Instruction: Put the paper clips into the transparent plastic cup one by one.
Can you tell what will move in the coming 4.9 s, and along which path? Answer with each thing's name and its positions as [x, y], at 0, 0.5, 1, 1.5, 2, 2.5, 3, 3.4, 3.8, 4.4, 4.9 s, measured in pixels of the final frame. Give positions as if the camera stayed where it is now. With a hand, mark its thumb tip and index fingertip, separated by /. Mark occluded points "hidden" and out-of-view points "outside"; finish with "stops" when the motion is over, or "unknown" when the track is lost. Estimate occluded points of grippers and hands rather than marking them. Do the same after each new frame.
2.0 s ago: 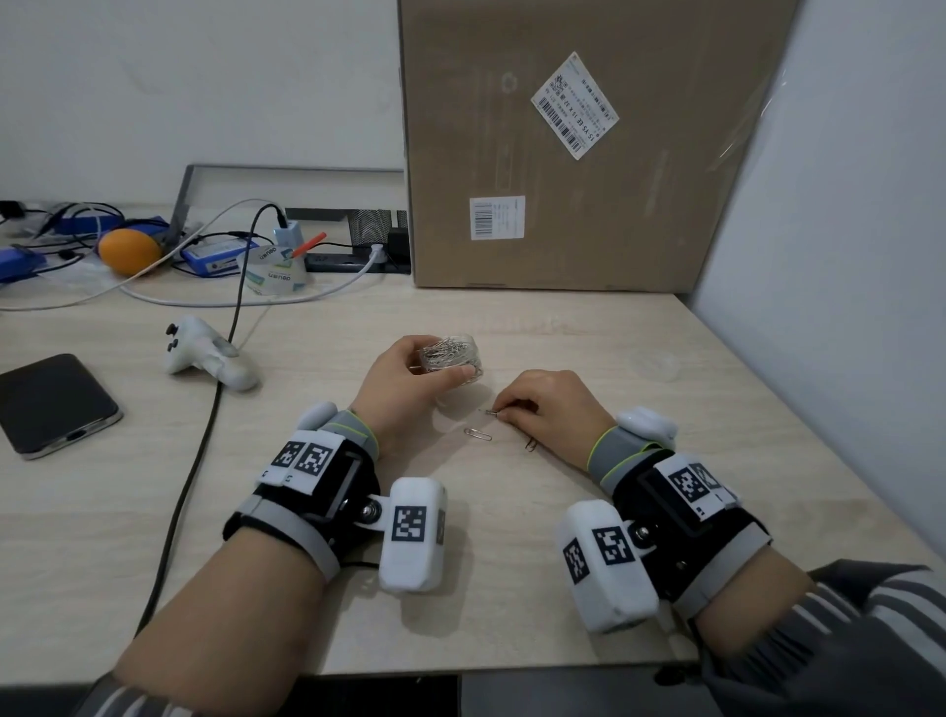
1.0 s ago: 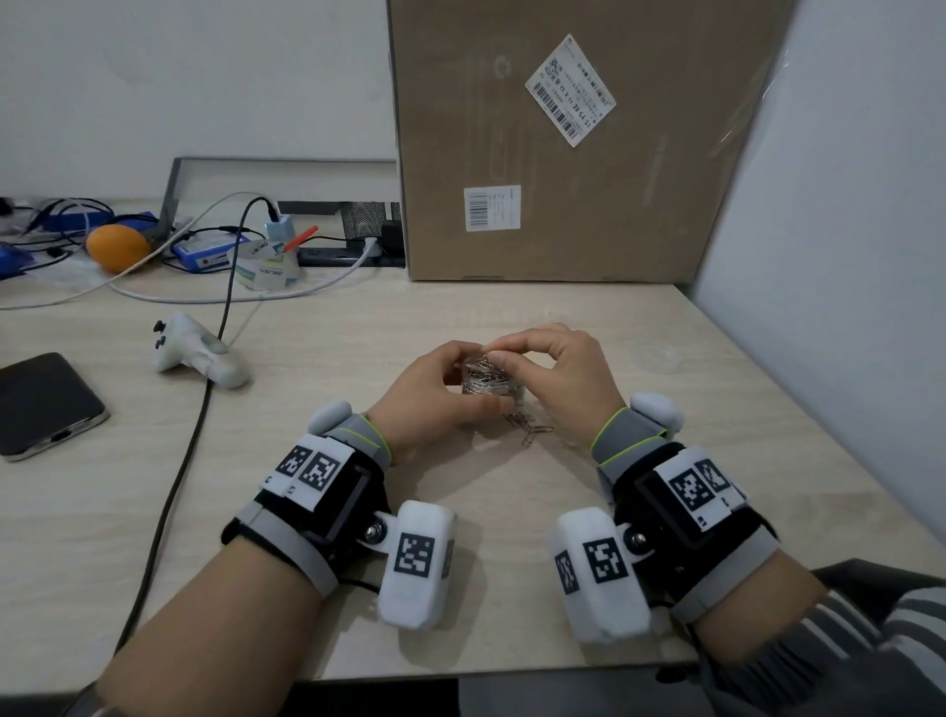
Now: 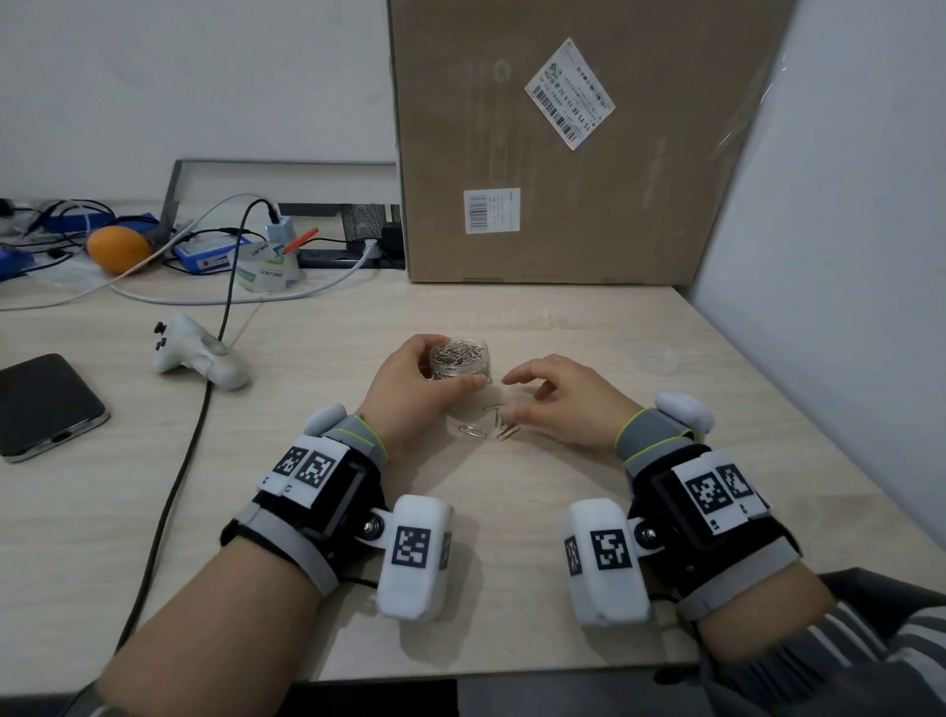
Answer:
transparent plastic cup of paper clips: [461, 362] [462, 364] [461, 364] [490, 388] [468, 367] [439, 355] [441, 356] [440, 357] [440, 358] [442, 358] [486, 380]
small bunch of silver paper clips: [507, 426] [496, 415] [505, 402] [493, 359] hidden hidden hidden hidden hidden hidden hidden
silver paper clip: [471, 432] [471, 432] [471, 432] [471, 432] [471, 432] [467, 429] [464, 427] [467, 423] [470, 421] [476, 411] [495, 358]
left hand: [482, 375]/[453, 341] [482, 376]/[455, 343] [480, 377]/[452, 344] [506, 413]/[494, 364] [494, 388]/[466, 349] [468, 366]/[433, 340] [469, 368]/[433, 339] [473, 368]/[437, 341] [470, 368]/[437, 339] [471, 368]/[436, 340] [504, 408]/[489, 361]
right hand: [500, 410]/[502, 385] [502, 415]/[499, 406] [507, 402]/[508, 399] [497, 365]/[498, 362] [502, 352]/[503, 353] [474, 430]/[475, 421] [477, 416]/[474, 415] [480, 411]/[475, 410] [486, 408]/[478, 405] [494, 407]/[481, 407] [504, 361]/[496, 357]

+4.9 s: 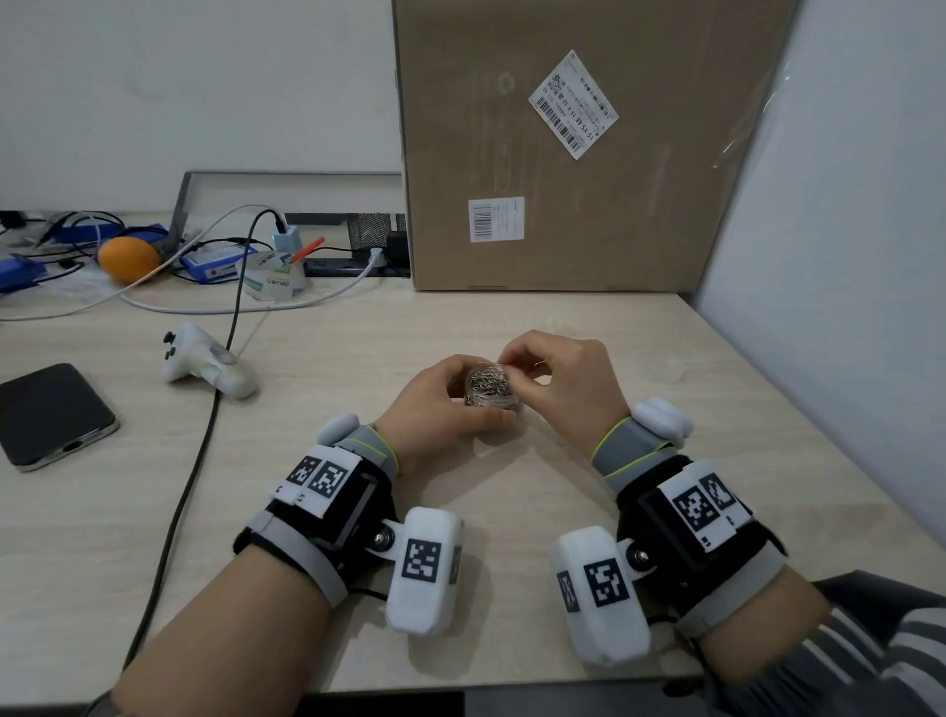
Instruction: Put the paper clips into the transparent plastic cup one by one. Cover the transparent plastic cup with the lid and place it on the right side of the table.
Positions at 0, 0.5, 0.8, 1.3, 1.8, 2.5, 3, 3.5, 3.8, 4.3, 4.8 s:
round clear plastic lid: [661, 367] hidden hidden hidden [572, 328] [498, 346] [499, 353] [505, 368] stops
left hand: [511, 417]/[495, 370] [500, 400]/[480, 360] [498, 400]/[478, 360] [498, 395]/[478, 360] [502, 397]/[479, 358] [514, 399]/[504, 357] [519, 392]/[508, 353] [520, 402]/[512, 360] stops
right hand: [511, 370]/[502, 366] [588, 328]/[588, 318] [624, 376]/[638, 368] [611, 326]/[594, 293] [546, 335]/[572, 313] [500, 366]/[504, 324] [504, 369]/[503, 340] [503, 390]/[504, 339] [501, 396]/[504, 359] [510, 385]/[504, 346] [498, 393]/[508, 358]

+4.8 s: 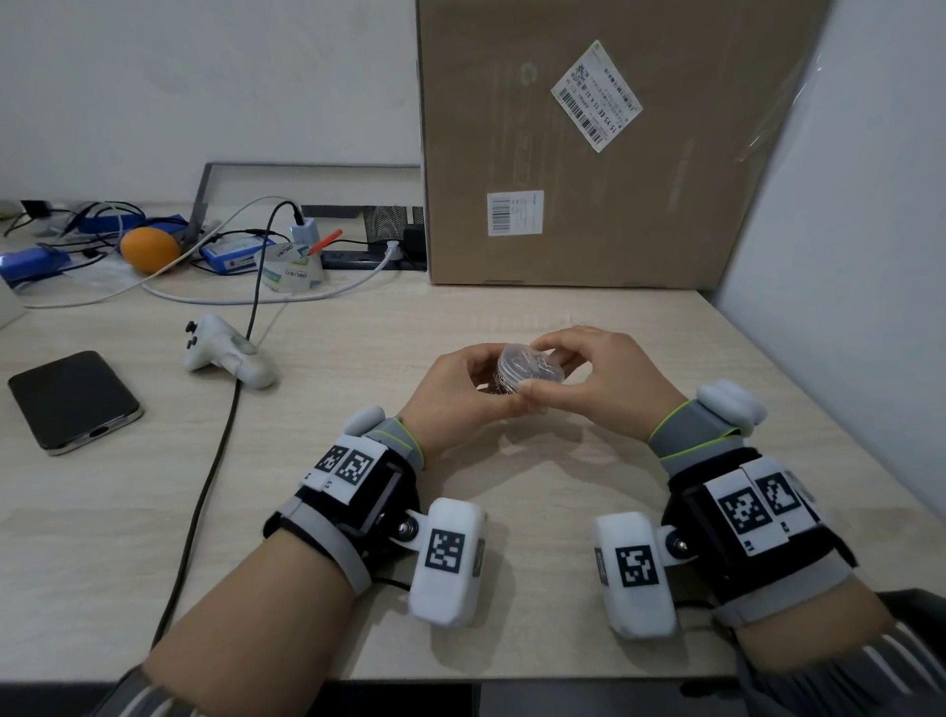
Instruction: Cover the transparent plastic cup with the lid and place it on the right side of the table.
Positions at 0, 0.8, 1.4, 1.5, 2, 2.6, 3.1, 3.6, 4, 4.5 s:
transparent plastic cup of paper clips: [525, 377] [529, 378] [531, 382] [532, 380] [527, 371] [525, 370] [527, 368] [523, 371] [526, 365] [668, 349]
round clear plastic lid: [531, 365] [536, 363] [538, 367] [541, 366] [531, 357] [529, 353] [530, 350] [529, 355] [530, 351] [669, 337]
left hand: [539, 401]/[533, 354] [545, 405]/[534, 359] [549, 411]/[538, 372] [545, 406]/[538, 372] [542, 394]/[527, 356] [537, 389]/[531, 354] [542, 377]/[531, 354] [541, 386]/[537, 374] [545, 387]/[533, 355] [482, 354]/[486, 348]
right hand: [518, 387]/[528, 352] [511, 379]/[526, 353] [503, 380]/[554, 369] [505, 371]/[549, 366] [508, 372]/[523, 335] [507, 361]/[522, 330] [506, 349]/[534, 313] [501, 358]/[526, 330] [510, 375]/[532, 313] [636, 341]/[692, 307]

